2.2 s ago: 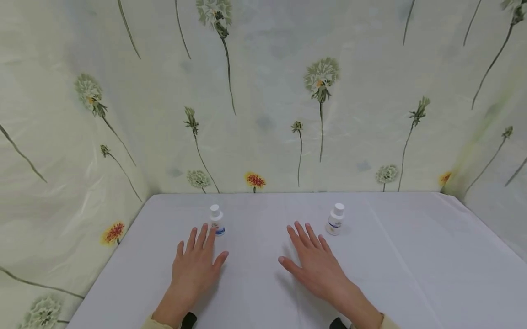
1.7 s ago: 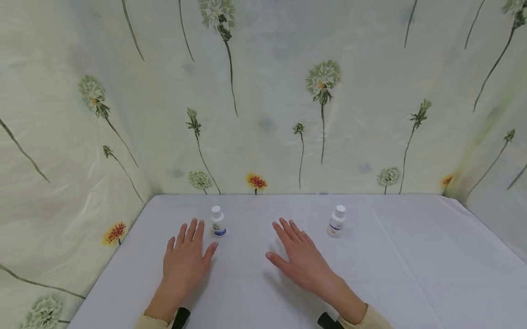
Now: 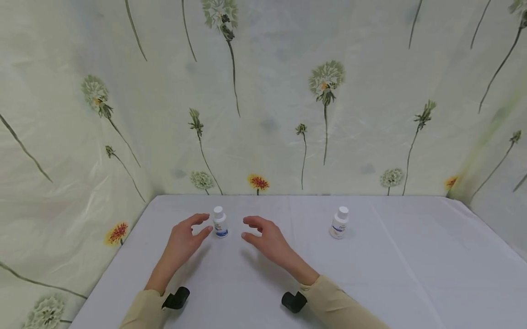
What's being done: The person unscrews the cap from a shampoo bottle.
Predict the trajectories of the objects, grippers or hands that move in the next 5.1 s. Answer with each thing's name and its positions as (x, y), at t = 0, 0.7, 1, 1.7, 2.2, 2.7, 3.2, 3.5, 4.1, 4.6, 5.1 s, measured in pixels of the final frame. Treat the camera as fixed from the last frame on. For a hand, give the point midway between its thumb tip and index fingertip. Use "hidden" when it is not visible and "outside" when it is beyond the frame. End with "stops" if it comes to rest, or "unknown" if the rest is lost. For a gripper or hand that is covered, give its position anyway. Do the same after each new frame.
small white bottle with blue label: (221, 226) (221, 226) (221, 226) (220, 225) (221, 225) (221, 226) (225, 229) (229, 232) (238, 233) (245, 237) (254, 238)
white screw cap: (218, 211) (218, 211) (218, 211) (219, 211) (219, 211) (219, 212) (224, 214) (227, 215) (236, 217) (243, 221) (254, 221)
left hand: (223, 220) (225, 216) (226, 214) (229, 210) (231, 209) (231, 210) (235, 211) (239, 212) (247, 214) (254, 218) (264, 219)
right hand: (253, 224) (246, 221) (242, 220) (233, 219) (231, 220) (231, 223) (235, 225) (238, 227) (247, 229) (253, 232) (262, 233)

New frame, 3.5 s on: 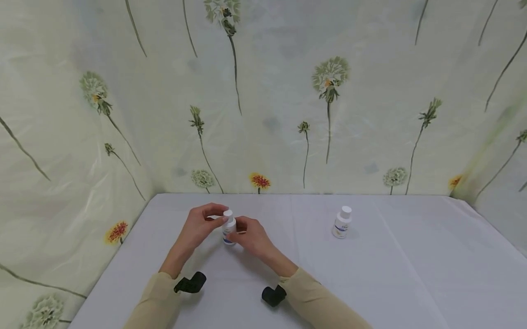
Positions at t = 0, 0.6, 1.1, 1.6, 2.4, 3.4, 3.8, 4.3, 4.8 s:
small white bottle with blue label: (230, 231) (239, 233) (246, 237) (256, 238) (271, 242) (290, 249) (295, 254) (302, 261) (301, 264)
white screw cap: (228, 215) (238, 217) (245, 220) (255, 221) (271, 224) (289, 232) (294, 237) (301, 244) (297, 248)
left hand: (240, 212) (248, 214) (256, 217) (265, 218) (281, 222) (300, 229) (305, 234) (311, 241) (311, 243)
right hand: (239, 226) (248, 228) (255, 231) (264, 233) (279, 236) (297, 243) (301, 248) (306, 253) (307, 258)

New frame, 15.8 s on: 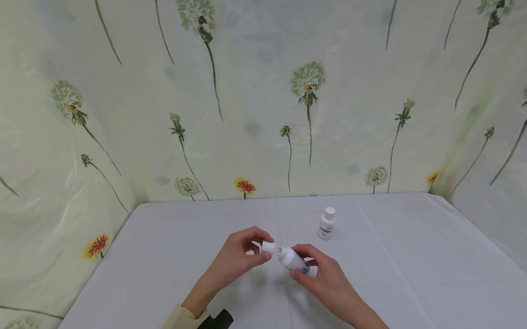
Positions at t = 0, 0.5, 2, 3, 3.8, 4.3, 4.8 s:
small white bottle with blue label: (293, 260) (294, 258) (294, 258) (286, 256) (273, 249) (265, 244) (257, 241)
white screw cap: (268, 247) (266, 246) (264, 253) (254, 250) (242, 248) (231, 244) (223, 242)
left hand: (282, 245) (283, 244) (278, 251) (268, 248) (256, 246) (246, 242) (237, 239)
right hand: (299, 258) (299, 252) (299, 252) (291, 250) (280, 243) (272, 238) (265, 235)

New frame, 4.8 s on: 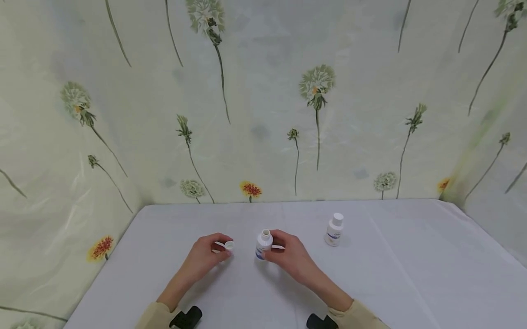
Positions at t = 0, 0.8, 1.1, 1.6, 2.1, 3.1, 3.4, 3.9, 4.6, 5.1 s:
small white bottle with blue label: (263, 246) (258, 239) (257, 236) (251, 234) stops
white screw cap: (229, 246) (224, 244) stops
left hand: (243, 244) (237, 243) (237, 239) (233, 238) (235, 238) (228, 243) (234, 245) (247, 249) (259, 253) (272, 254)
right hand: (271, 240) (267, 233) (266, 230) (260, 229) (257, 229) (272, 233) (277, 236) (284, 244) (297, 252) (304, 256)

